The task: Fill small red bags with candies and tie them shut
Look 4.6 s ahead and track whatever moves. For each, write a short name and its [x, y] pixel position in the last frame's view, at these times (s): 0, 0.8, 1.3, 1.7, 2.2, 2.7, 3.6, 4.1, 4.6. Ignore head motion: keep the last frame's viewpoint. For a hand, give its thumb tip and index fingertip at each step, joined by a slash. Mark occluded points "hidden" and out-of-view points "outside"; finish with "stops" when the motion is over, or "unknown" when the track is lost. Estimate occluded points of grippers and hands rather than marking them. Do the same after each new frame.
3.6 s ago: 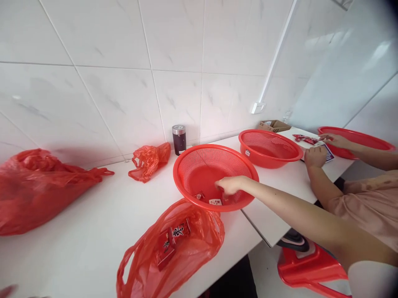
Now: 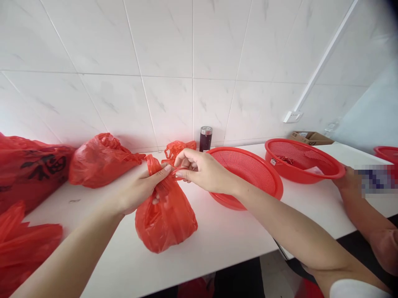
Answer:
small red plastic bag: [165, 214] [170, 224] [163, 217] [165, 220] [170, 208] [172, 209] [172, 211] [171, 210] [168, 209]
left hand: [171, 169]/[172, 182] [165, 187]/[173, 179] [123, 232]/[132, 229] [150, 205]/[152, 215] [151, 200]/[155, 202] [152, 200]/[156, 201] [163, 208]/[167, 200] [158, 195]/[164, 194] [147, 193]/[152, 201]
right hand: [176, 178]/[175, 171] [169, 188]/[171, 189] [183, 185]/[190, 194] [172, 198]/[177, 201] [183, 187]/[184, 188] [182, 186]/[185, 187] [180, 197]/[179, 193] [182, 186]/[188, 190] [190, 182]/[193, 187]

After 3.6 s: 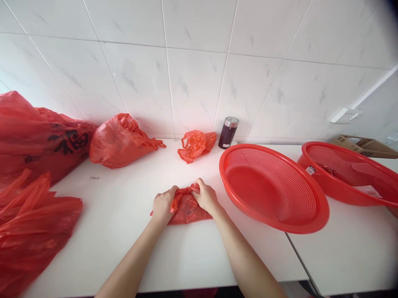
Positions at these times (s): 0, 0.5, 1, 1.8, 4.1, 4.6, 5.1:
small red plastic bag: [185, 206] [184, 207] [182, 205] [144, 202] hidden hidden hidden
red plastic colander basket: [351, 175] [351, 175] [351, 175] [351, 175] hidden [326, 163] [240, 183]
left hand: [176, 201]/[181, 193] [172, 188]/[178, 187] [162, 184]/[165, 192] [142, 188]/[137, 191] [236, 181]/[231, 178] [238, 192]/[235, 188] unknown
right hand: [194, 192]/[194, 188] [199, 183]/[205, 187] [208, 179]/[210, 185] [201, 183]/[204, 175] unknown

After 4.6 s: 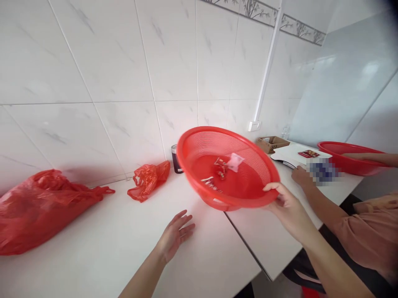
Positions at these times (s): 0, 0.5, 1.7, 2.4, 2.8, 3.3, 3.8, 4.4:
small red plastic bag: [145, 182] [145, 182] [142, 221] [160, 247] [157, 262] [156, 277] outside [158, 290]
red plastic colander basket: [228, 169] [176, 208] [203, 187] stops
right hand: [261, 201]/[263, 191] [217, 227]/[220, 221] [147, 279]/[146, 254] [196, 239]/[192, 237] [201, 244]/[197, 232] [201, 277]/[183, 266] [185, 284]/[173, 281] [165, 288]/[158, 254]

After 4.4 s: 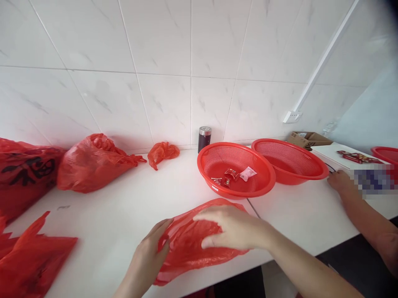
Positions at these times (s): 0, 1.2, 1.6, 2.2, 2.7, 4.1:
small red plastic bag: [196, 243] hidden [221, 248] [216, 235] [211, 230] [197, 225]
handful of red wrapped candies: [221, 180] [220, 183] [225, 182] [201, 223] [198, 215] [198, 215]
pink and red wrapped candies: [241, 174] [241, 174] [241, 174] [241, 174] [239, 174] [208, 222]
right hand: [205, 243]/[195, 216] [226, 194]/[219, 187] [229, 189]/[220, 183] [211, 221]/[197, 219] [233, 172]/[233, 160] [230, 199]/[221, 189]

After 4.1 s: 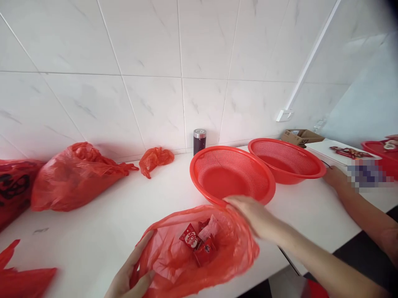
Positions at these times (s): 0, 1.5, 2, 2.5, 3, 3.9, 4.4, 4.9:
small red plastic bag: [196, 251] [180, 264] [167, 283] [164, 252] [166, 261] [162, 228] [165, 216] [164, 220]
left hand: [153, 259]/[151, 230] [123, 217]/[134, 189] [175, 203]/[178, 223] [162, 237]/[173, 239] [153, 226]/[167, 211] [140, 219]/[149, 210] [147, 206]/[150, 204] [150, 205]/[152, 199]
right hand: [230, 208]/[220, 197] [224, 178]/[218, 169] [163, 212]/[156, 198] [176, 219]/[164, 208] [164, 215]/[170, 221] [170, 200]/[173, 200] [174, 192]/[176, 192] [167, 203]/[174, 193]

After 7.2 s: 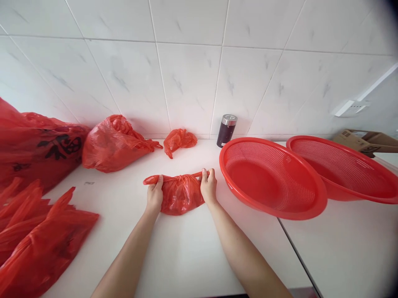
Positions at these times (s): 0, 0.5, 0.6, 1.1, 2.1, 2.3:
small red plastic bag: [181, 195] [184, 195] [185, 196] [112, 221] [67, 283] [67, 283]
left hand: [161, 176]/[166, 183] [180, 177]/[179, 172] [186, 181]/[185, 178] [125, 191]/[123, 188] [129, 209]/[126, 205] [125, 215]/[121, 210]

